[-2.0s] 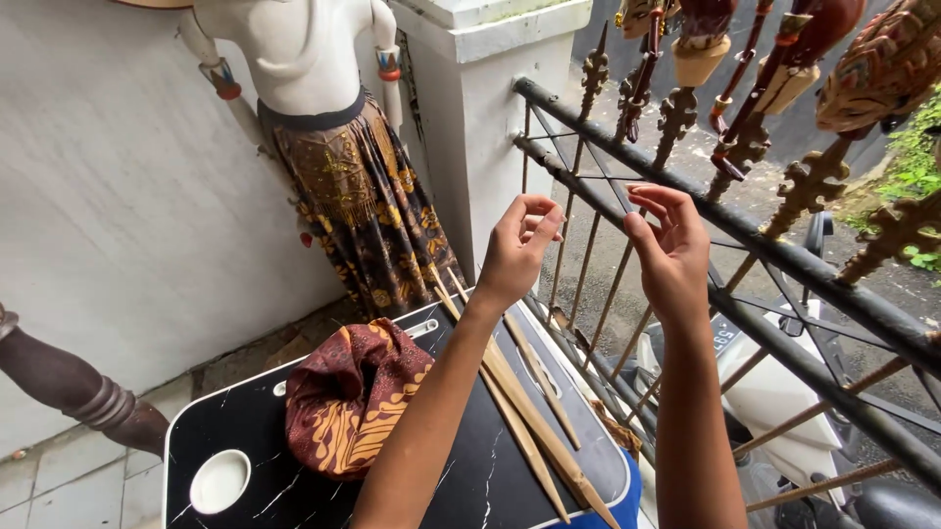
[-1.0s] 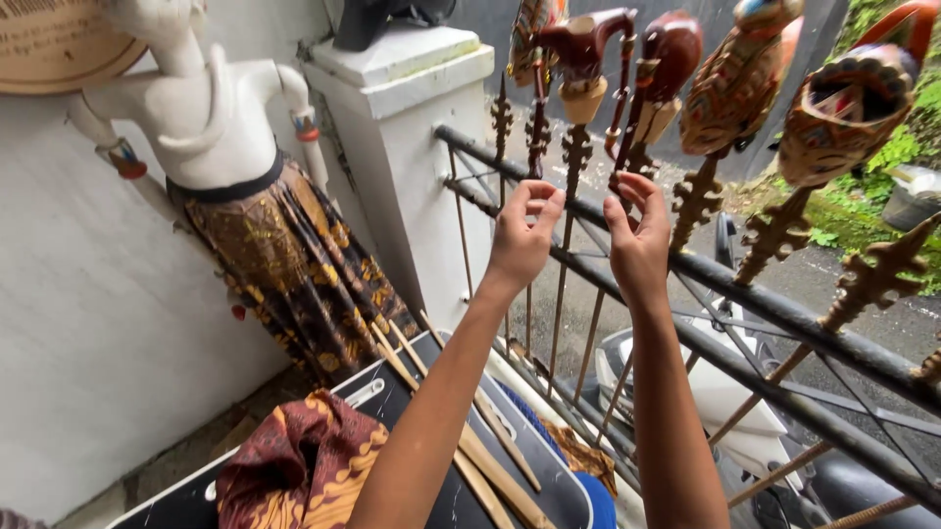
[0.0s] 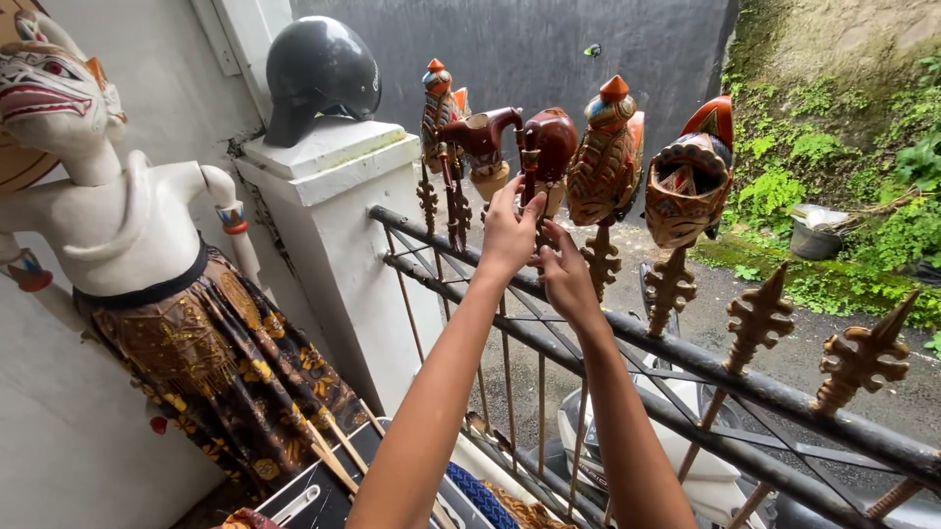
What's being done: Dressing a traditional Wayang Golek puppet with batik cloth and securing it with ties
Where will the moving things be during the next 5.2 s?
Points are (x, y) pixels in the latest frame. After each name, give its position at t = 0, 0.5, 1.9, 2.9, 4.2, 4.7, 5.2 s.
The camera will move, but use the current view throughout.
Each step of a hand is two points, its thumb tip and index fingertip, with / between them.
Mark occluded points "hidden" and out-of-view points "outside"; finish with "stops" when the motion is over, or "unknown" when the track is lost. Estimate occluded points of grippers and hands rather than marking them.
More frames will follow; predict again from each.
red-brown wooden puppet torso: (548, 156) (548, 157) (389, 315) (188, 478) (220, 480) (208, 486) (200, 479)
maroon and orange batik cloth: (243, 522) (243, 522) (243, 522) (243, 522) outside outside outside
left hand: (542, 193)/(521, 178) (525, 176)/(534, 179) (321, 370)/(326, 347) outside outside outside outside
right hand: (544, 246)/(543, 219) (535, 240)/(534, 212) (378, 361)/(421, 291) outside/(207, 468) (184, 526)/(232, 479) (175, 522)/(223, 491) (167, 510)/(213, 478)

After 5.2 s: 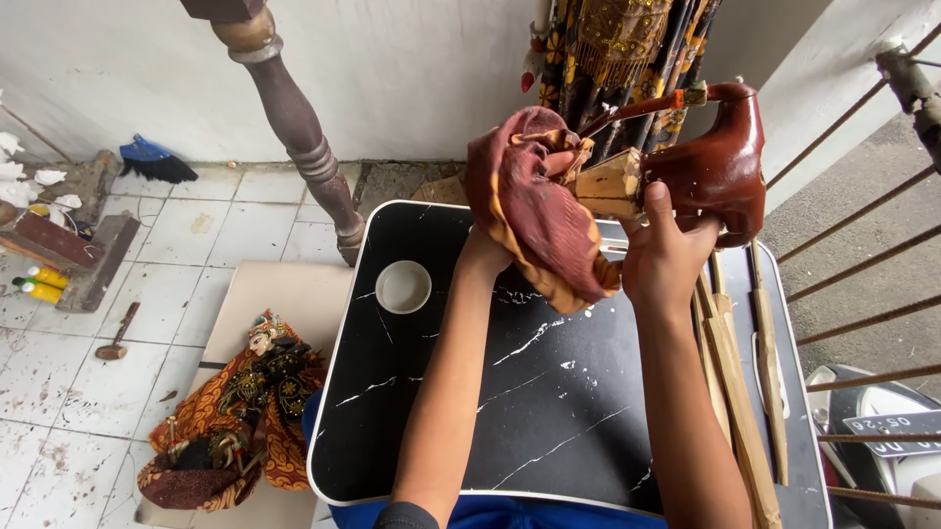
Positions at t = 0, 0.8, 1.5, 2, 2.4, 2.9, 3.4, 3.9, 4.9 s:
red-brown wooden puppet torso: (697, 176) (638, 152) (593, 218) (566, 256) (596, 248) (575, 245) (606, 267) stops
maroon and orange batik cloth: (538, 203) (537, 208) (554, 222) (544, 238) (583, 254) (581, 235) (614, 256) (620, 284) (612, 268)
left hand: (538, 179)/(545, 146) (556, 187)/(549, 157) (581, 225)/(551, 224) (562, 257)/(550, 243) (587, 248)/(595, 204) (575, 246)/(583, 208) (606, 271)/(632, 244) (623, 266)/(642, 236) (560, 255)/(559, 249)
right hand: (652, 181)/(684, 182) (615, 211)/(596, 196) (637, 229)/(636, 252) (583, 267)/(614, 211) (673, 249)/(681, 211) (614, 261)/(648, 191) (700, 228)/(706, 201) (673, 229)/(695, 180) (696, 214)/(703, 194)

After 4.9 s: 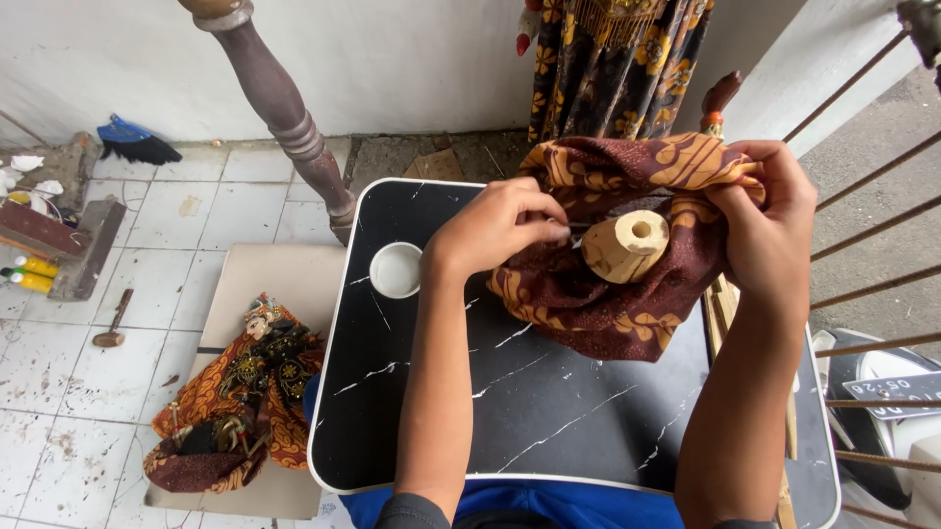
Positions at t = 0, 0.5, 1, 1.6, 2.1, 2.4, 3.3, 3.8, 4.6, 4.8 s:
red-brown wooden puppet torso: (625, 247) (630, 252) (581, 209) (589, 215) (584, 225) (588, 247) (637, 311) stops
maroon and orange batik cloth: (625, 247) (621, 243) (618, 220) (619, 233) (618, 231) (617, 244) (591, 258) (575, 251) (588, 268) (593, 270)
thin white string: (575, 242) (585, 212) (596, 184) (566, 214) (613, 219) (608, 210) (593, 187) (573, 192) (630, 229) (631, 226)
left hand: (566, 232)/(565, 226) (569, 191)/(588, 205) (607, 223)/(605, 198) (607, 238)/(606, 204) (593, 245)/(586, 232) (593, 278)/(541, 244) (511, 140)/(511, 176) (537, 142)/(511, 150) (637, 245)/(637, 229) (630, 217)/(622, 223)
right hand: (715, 184)/(724, 162) (721, 180)/(731, 153) (700, 195)/(725, 173) (724, 275)/(709, 264) (635, 228)/(635, 199) (623, 232)/(625, 220) (661, 182)/(651, 181) (626, 215)/(625, 198) (654, 234)/(642, 232) (655, 238)/(646, 234)

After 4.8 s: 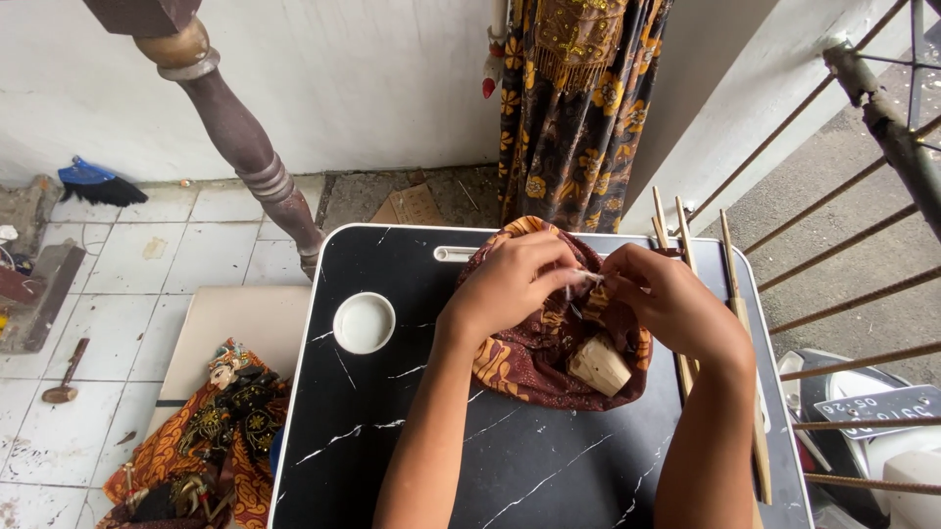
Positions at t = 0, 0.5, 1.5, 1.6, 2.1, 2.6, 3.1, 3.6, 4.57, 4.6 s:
thin white string: (588, 278) (581, 264) (583, 277) (581, 279) (576, 276) (584, 266) (604, 274) (607, 268) (593, 265) (593, 266)
left hand: (585, 272)/(578, 276) (564, 231)/(566, 240) (567, 261)/(563, 263) (569, 266)/(562, 262) (572, 283)/(570, 265) (546, 251)/(551, 234) (595, 281)/(606, 264) (605, 264)/(609, 261) (569, 272)/(576, 245) (566, 273)/(575, 248)
right hand: (614, 287)/(604, 283) (593, 277)/(586, 270) (585, 311)/(580, 286) (579, 314)/(576, 298) (587, 289)/(581, 292) (630, 234)/(620, 238) (636, 235)/(630, 235) (646, 230)/(639, 231) stops

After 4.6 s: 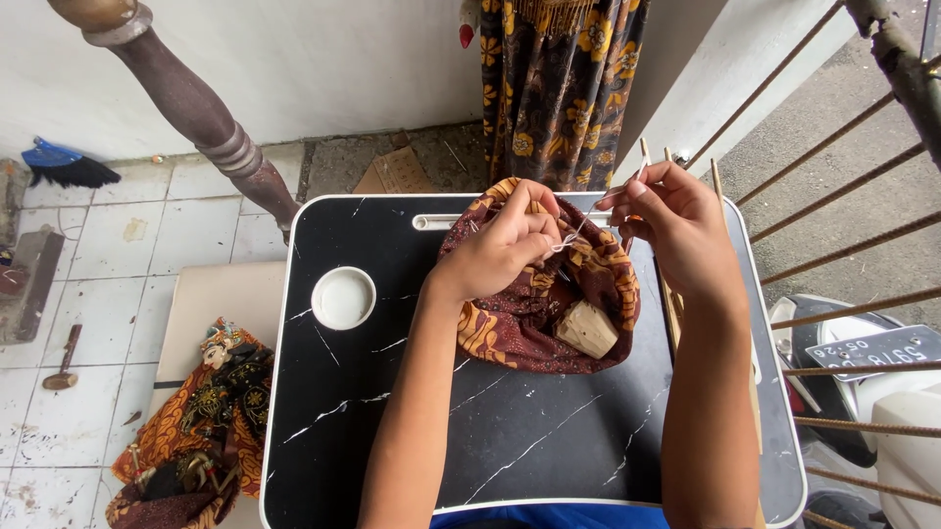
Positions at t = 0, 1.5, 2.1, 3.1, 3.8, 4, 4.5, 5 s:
red-brown wooden puppet torso: (587, 329) (587, 329) (587, 329) (587, 329) (581, 295) (542, 291) (490, 288) (502, 292)
maroon and orange batik cloth: (544, 288) (544, 288) (544, 288) (544, 288) (528, 247) (516, 232) (493, 222) (490, 220)
thin white string: (576, 231) (566, 238) (565, 229) (519, 237) (526, 242) (550, 224) (510, 220) (501, 224)
left hand: (548, 240)/(556, 212) (536, 198)/(519, 134) (476, 205)/(444, 107) (383, 167)/(400, 168) (491, 196)/(483, 174) (517, 251)/(517, 230) (485, 261)/(481, 226) (483, 252)/(485, 224)
right hand: (630, 185)/(628, 189) (640, 185)/(638, 189) (652, 184)/(649, 185) (638, 195)/(642, 203) (593, 313)/(606, 266) (552, 292)/(570, 263) (544, 246)/(541, 235) (536, 250)/(536, 227)

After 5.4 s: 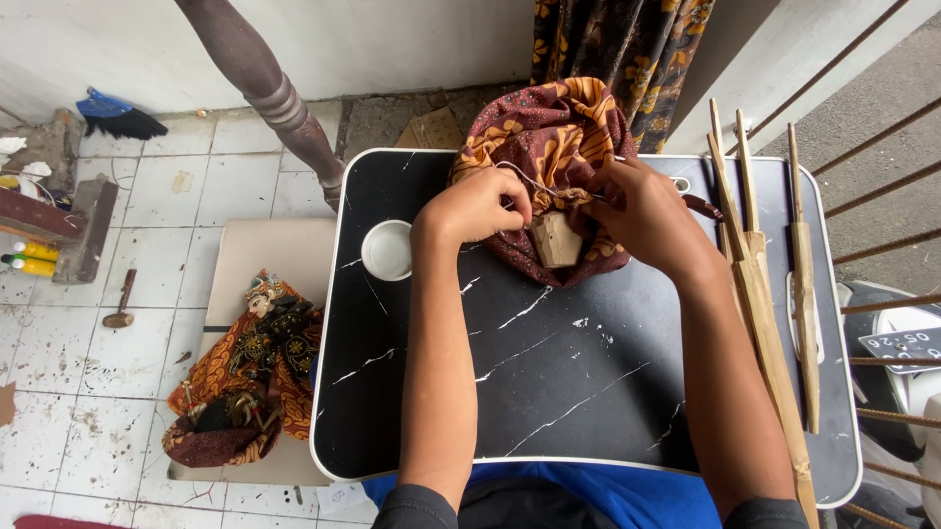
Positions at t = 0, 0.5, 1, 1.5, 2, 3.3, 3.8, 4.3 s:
maroon and orange batik cloth: (547, 176) (555, 180) (555, 179) (568, 179) (553, 173) (551, 189) stops
thin white string: (541, 184) (536, 195) (512, 184) (572, 203) (569, 205) (575, 205) (584, 200) (579, 219)
left hand: (517, 217)/(529, 221) (467, 145)/(454, 170) (460, 112)/(427, 102) (549, 173)/(569, 153) (571, 219)/(565, 173) (560, 171)/(561, 198) (586, 156)/(580, 186) (559, 185)/(545, 210)
right hand: (593, 212)/(596, 190) (618, 210)/(617, 185) (612, 211)/(617, 193) (597, 215)/(606, 189) (583, 207)/(592, 183) (593, 219)/(584, 206) (598, 198)/(615, 213) (597, 203)/(612, 210)

